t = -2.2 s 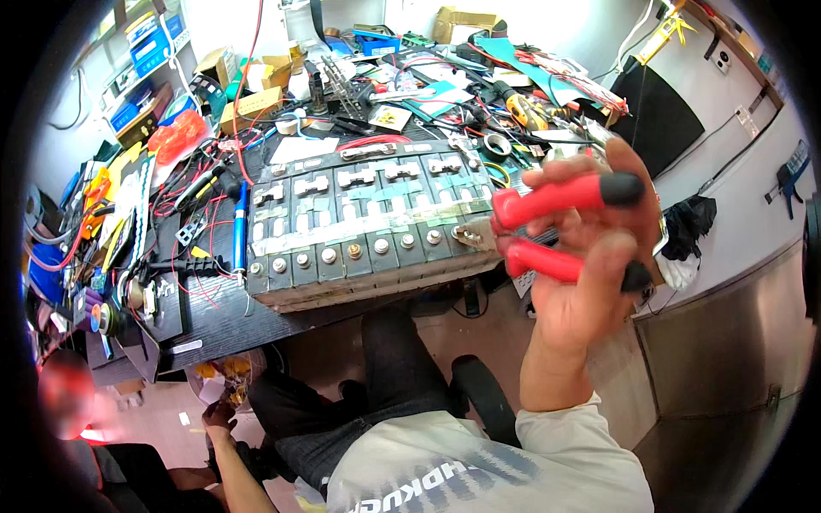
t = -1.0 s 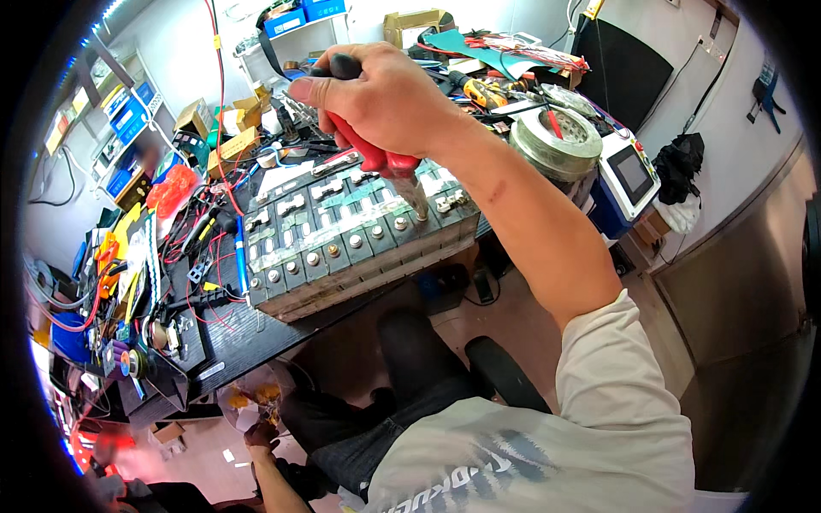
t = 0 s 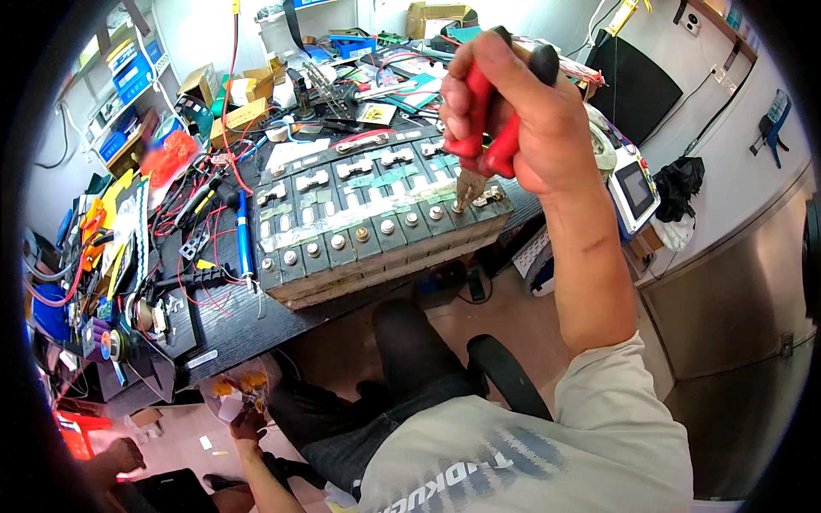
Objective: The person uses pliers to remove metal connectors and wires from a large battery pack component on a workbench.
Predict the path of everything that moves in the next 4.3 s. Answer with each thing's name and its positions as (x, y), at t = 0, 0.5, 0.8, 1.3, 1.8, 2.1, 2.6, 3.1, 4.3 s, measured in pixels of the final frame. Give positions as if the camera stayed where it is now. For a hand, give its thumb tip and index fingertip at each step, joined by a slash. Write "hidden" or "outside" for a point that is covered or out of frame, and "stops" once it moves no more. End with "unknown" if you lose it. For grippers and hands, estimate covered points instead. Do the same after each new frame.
red-handled pliers: (485, 141) (386, 181) (418, 132) (523, 149) (510, 150) (498, 153) (397, 192) (480, 123) (552, 183)
left hand: (251, 410)/(253, 407) (253, 406)/(253, 403) (252, 407)/(252, 406) (254, 410)/(254, 407) (255, 410)/(257, 410) (256, 409)/(257, 408) (256, 407)/(258, 403) (256, 405)/(259, 406) (259, 389)/(265, 385)
right hand: (482, 42)/(449, 81) (273, 184)/(335, 189) (336, 68)/(354, 113) (595, 94)/(504, 46) (555, 79)/(471, 76) (499, 74)/(463, 110) (297, 226)/(357, 213) (470, 57)/(395, 83) (714, 123)/(657, 98)

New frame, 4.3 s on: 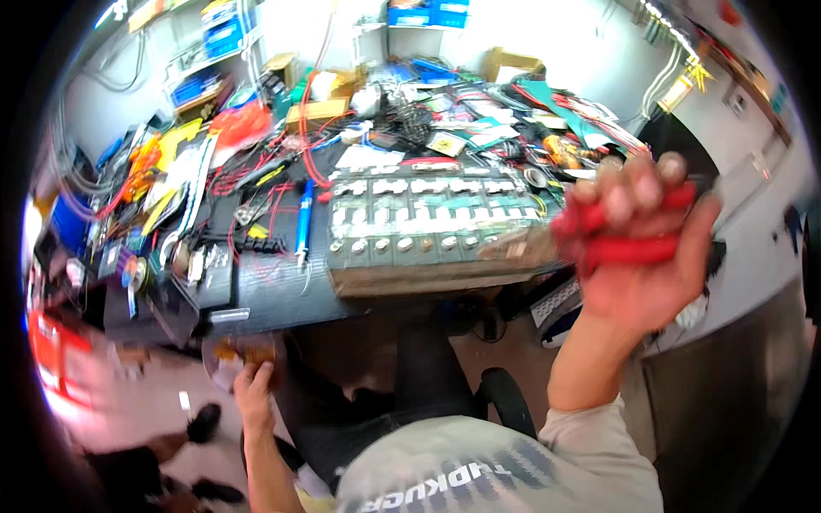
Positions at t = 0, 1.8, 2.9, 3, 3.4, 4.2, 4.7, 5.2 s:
red-handled pliers: (593, 233) (404, 346) (608, 244) (613, 246) (604, 240) (592, 218) (574, 218) (590, 207)
left hand: (269, 365)/(275, 363) (258, 359)/(255, 363) (225, 374)/(223, 371) (227, 370)/(230, 374) (230, 370)/(231, 372) (242, 366)/(242, 368) stops
right hand: (717, 205)/(674, 184) (454, 321)/(433, 232) (678, 252)/(665, 185) (671, 247)/(663, 188) (647, 250)/(650, 181) (642, 178)/(640, 159) (570, 175)/(578, 164) (628, 154)/(618, 149)

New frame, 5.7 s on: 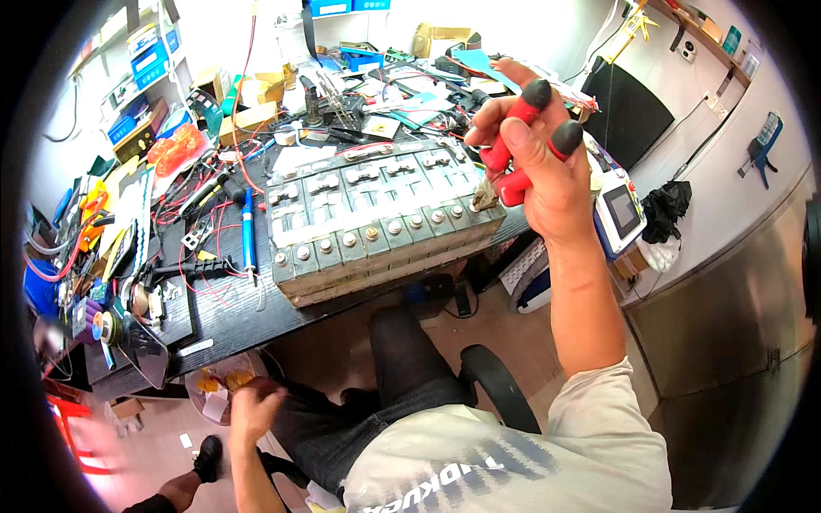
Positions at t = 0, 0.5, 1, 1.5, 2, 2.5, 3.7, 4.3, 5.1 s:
red-handled pliers: (516, 158) (499, 149) (520, 146) (530, 152) (514, 148) (487, 145) (667, 262) (210, 388) (150, 371)
left hand: (275, 397)/(274, 392) (469, 217)/(450, 191) (469, 188)/(451, 184) (461, 179)/(448, 178) (450, 198)/(462, 186) (447, 203)/(460, 187) (444, 226)/(456, 221) (241, 422)/(249, 401) (186, 419)/(182, 408)
right hand: (508, 118)/(496, 67) (471, 110)/(466, 91) (530, 96)/(517, 81) (565, 115)/(537, 70) (518, 105)/(531, 39) (465, 84)/(468, 68) (756, 247)/(754, 202) (198, 351)/(153, 289) (131, 353)/(111, 285)

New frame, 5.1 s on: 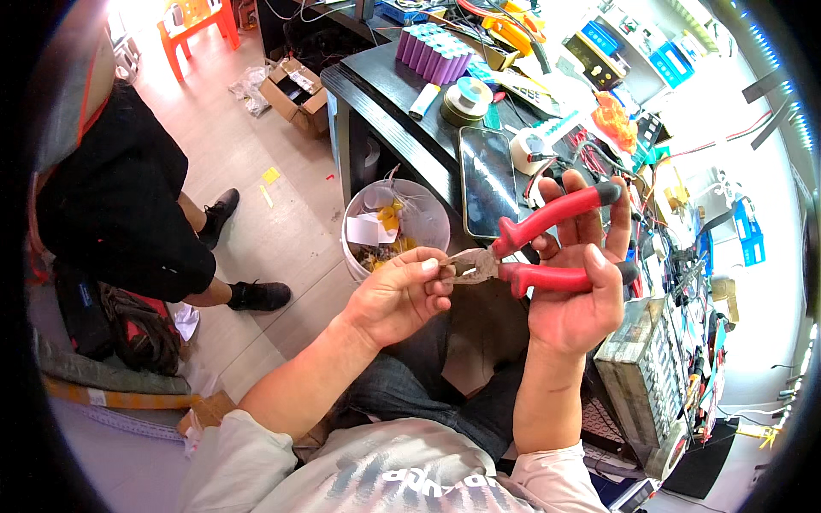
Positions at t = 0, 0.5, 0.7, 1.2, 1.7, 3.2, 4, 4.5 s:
red-handled pliers: (536, 249) (652, 351) (694, 432) (708, 434) (705, 426) (701, 449) (704, 440) (699, 451)
left hand: (427, 261)/(439, 254) (369, 216)/(371, 213) (369, 217)/(368, 215) (368, 247)/(368, 245) (351, 236)/(345, 230) (356, 236)/(354, 234) stops
right hand: (595, 254)/(616, 179) (652, 391)/(696, 291) (705, 463)/(745, 402) (730, 435)/(750, 406) (731, 417)/(743, 390) (713, 449)/(741, 427) (722, 432)/(742, 407) (713, 461)/(740, 435)

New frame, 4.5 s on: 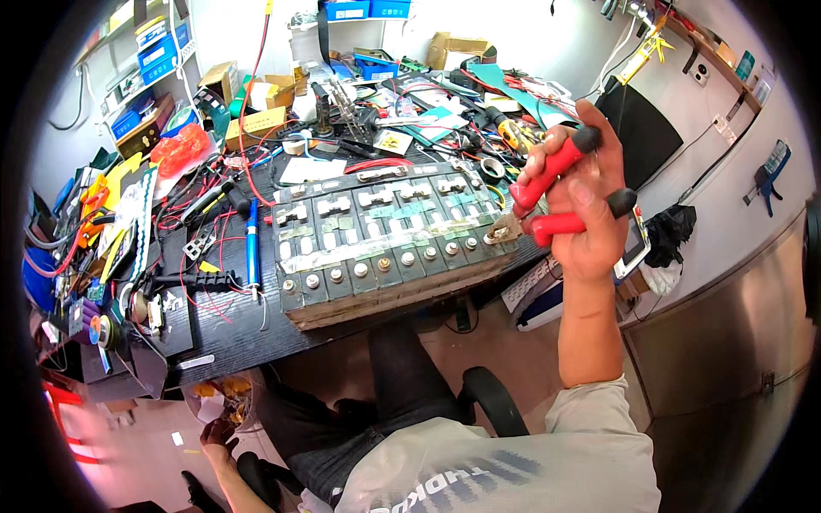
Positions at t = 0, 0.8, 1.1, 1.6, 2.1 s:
red-handled pliers: (544, 200) (524, 172) (517, 170) (510, 173) (567, 232)
right hand: (583, 179)/(577, 99) (540, 122)/(522, 65) (520, 115)/(501, 69) (497, 110)/(472, 92) (642, 216)/(628, 191)

